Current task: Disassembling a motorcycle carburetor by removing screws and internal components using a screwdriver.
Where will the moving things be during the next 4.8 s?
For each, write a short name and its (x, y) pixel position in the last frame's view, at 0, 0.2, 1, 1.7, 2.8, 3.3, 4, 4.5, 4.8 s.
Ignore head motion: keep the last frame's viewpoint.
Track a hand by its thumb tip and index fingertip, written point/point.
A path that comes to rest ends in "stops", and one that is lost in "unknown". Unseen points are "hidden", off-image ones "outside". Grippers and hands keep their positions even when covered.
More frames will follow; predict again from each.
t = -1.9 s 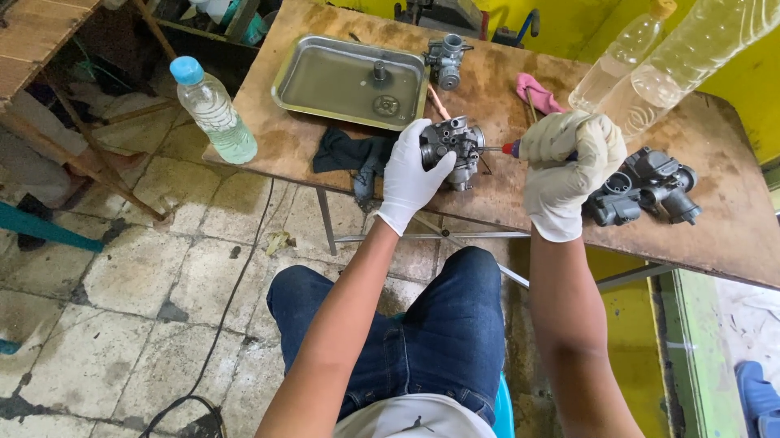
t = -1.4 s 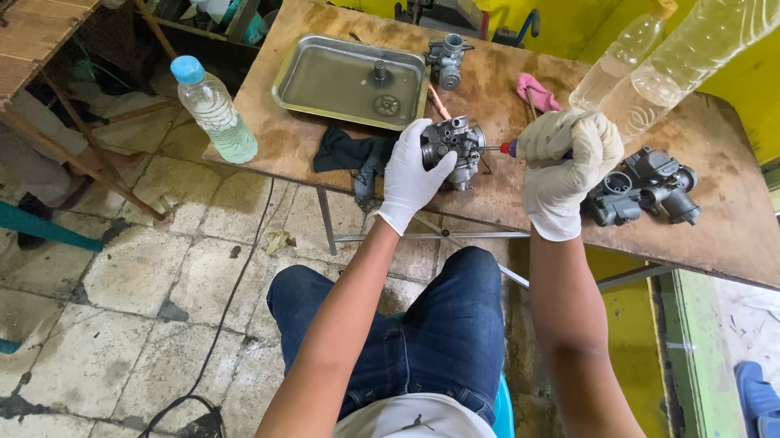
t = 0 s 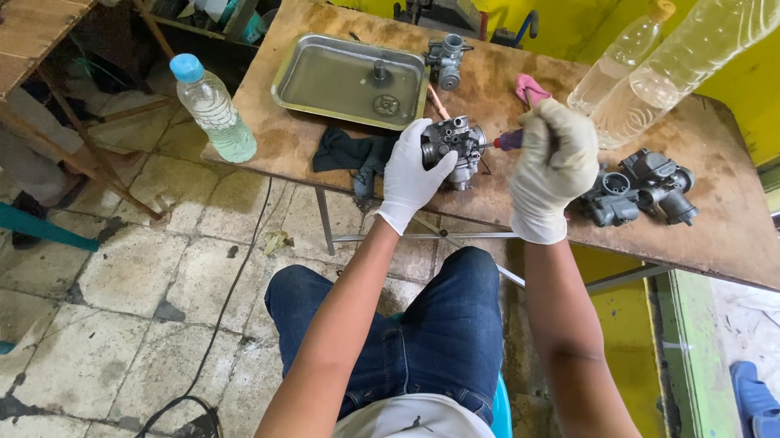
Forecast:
purple screwdriver with red collar: (513, 140) (505, 138) (518, 141) (514, 135) (518, 135) (539, 153) (524, 143) (525, 143) (513, 138)
right hand: (535, 102)/(532, 108) (523, 111)/(549, 93) (560, 111)/(544, 133) (542, 129)/(552, 99) (548, 116)/(574, 92) (573, 147)/(587, 134) (569, 138)/(574, 136) (577, 135)/(557, 129) (525, 126)/(549, 118)

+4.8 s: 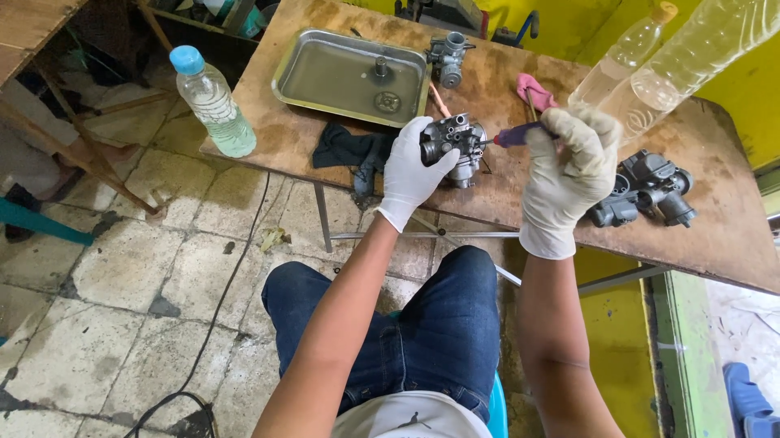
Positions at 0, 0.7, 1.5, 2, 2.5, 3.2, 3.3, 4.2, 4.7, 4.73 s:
purple screwdriver with red collar: (514, 136) (519, 137) (518, 137) (519, 136) (515, 142) (521, 141) (523, 140) (502, 152) (494, 143) (494, 142)
right hand: (527, 125)/(552, 117) (553, 111)/(560, 100) (546, 128)/(551, 95) (542, 120)/(557, 95) (534, 129)/(555, 106) (514, 134)/(565, 105) (513, 134)/(556, 109) (489, 143)/(490, 141) (480, 146)/(484, 143) (481, 146)/(485, 142)

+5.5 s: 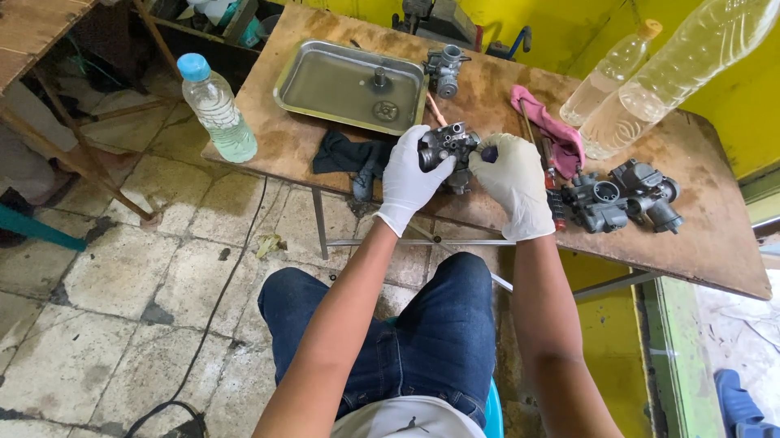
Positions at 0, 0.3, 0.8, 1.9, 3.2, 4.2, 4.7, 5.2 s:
purple screwdriver with red collar: (490, 155) (498, 150) (502, 170) (516, 137) (422, 82) (511, 52) (542, 157) (486, 133)
small metal bracket: hidden hidden hidden (480, 132) (404, 101) (366, 94) stops
right hand: (472, 159)/(477, 153) (478, 153)/(481, 149) (479, 173)/(483, 169) (491, 136)/(491, 121) (419, 87)/(418, 88) (504, 70)/(490, 56) (520, 162)/(516, 149) (467, 134)/(464, 115)

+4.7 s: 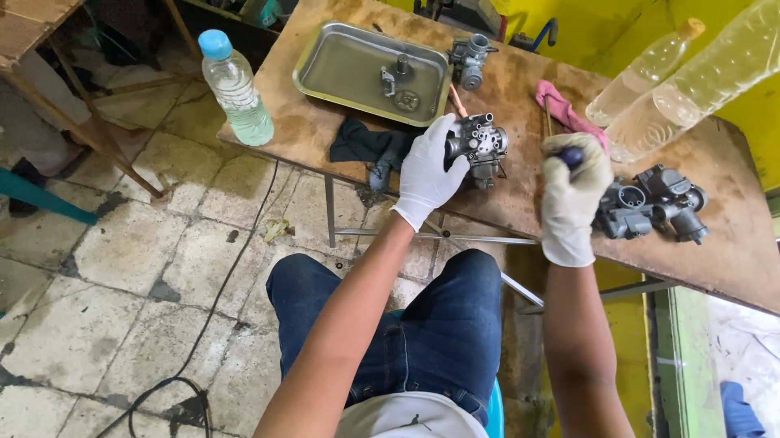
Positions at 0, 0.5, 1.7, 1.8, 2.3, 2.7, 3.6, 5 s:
grey metal carburetor with dark intake: (479, 147) (470, 148) (475, 149) (475, 149) (476, 146) (476, 146) (462, 171) (466, 163)
purple screwdriver with red collar: (570, 157) (512, 128) (618, 357) (605, 326) (496, 205) (492, 197) (482, 135) (593, 112)
left hand: (466, 158)/(452, 114) (462, 162)/(452, 115) (458, 163)/(449, 116) (457, 163)/(448, 115) (457, 161)/(449, 113) (445, 155)/(449, 113) (430, 151)/(439, 138) (480, 173)/(466, 133)
right hand: (546, 161)/(543, 147) (492, 128)/(491, 108) (512, 222)/(525, 213) (499, 218)/(514, 209) (462, 192)/(493, 188) (468, 184)/(489, 180) (465, 146)/(469, 133) (679, 62)/(669, 50)

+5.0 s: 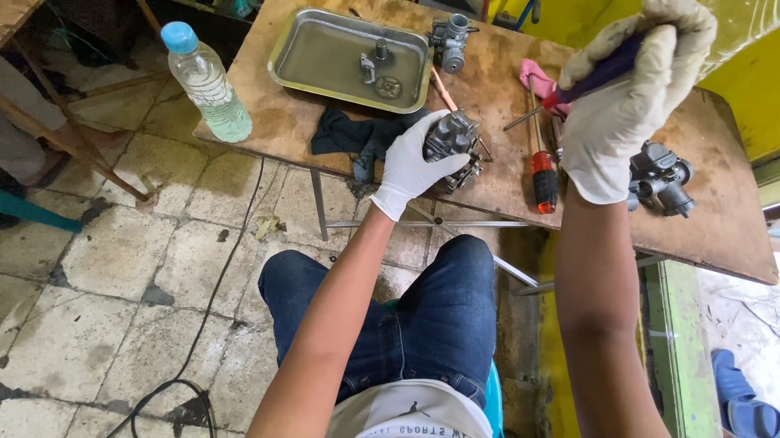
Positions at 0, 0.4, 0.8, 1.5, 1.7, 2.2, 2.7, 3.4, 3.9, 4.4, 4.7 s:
purple screwdriver with red collar: (578, 89) (520, 104) (499, 99) (485, 89) (485, 87) (555, 125) (513, 210) (410, 249) (399, 267) (388, 264) (353, 252)
left hand: (467, 158)/(451, 117) (466, 158)/(451, 120) (468, 158)/(454, 120) (465, 157)/(453, 123) (468, 156)/(452, 122) (467, 160)/(449, 111) (433, 134)/(427, 103) (433, 240)/(433, 219) (380, 230)/(386, 225) (353, 226)/(354, 222) (316, 221)/(317, 217)
right hand: (663, 32)/(653, 20) (579, 53)/(573, 43) (542, 47)/(533, 42) (483, 54)/(496, 41) (488, 57)/(505, 24) (592, 91)/(625, 60) (512, 180)/(530, 166) (407, 262)/(414, 245) (396, 277)/(401, 263) (401, 283)/(406, 270) (429, 266)/(427, 264)

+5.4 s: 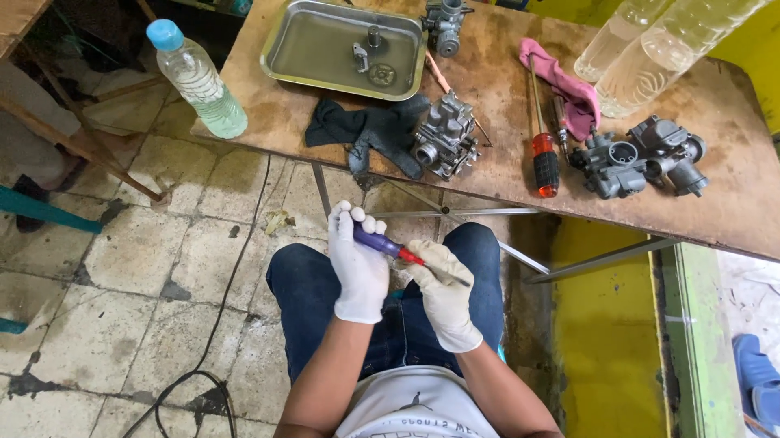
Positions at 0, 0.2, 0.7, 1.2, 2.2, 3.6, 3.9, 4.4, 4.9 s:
purple screwdriver with red collar: (395, 249) (407, 252) (484, 242) (487, 238) (510, 178) (491, 179) (503, 170) (513, 160) (513, 156)
left hand: (343, 210)/(347, 208) (355, 216)/(358, 212) (433, 241)/(446, 233) (474, 258)/(478, 252) (448, 157)/(434, 135) (469, 147)/(437, 94) stops
right hand: (408, 265)/(416, 251) (411, 262)/(416, 243) (490, 243)/(506, 210) (473, 247)/(492, 217) (506, 193)/(525, 173) (493, 200)/(504, 176) (510, 189)/(518, 165) (516, 179)/(524, 154) (515, 170)/(522, 149)

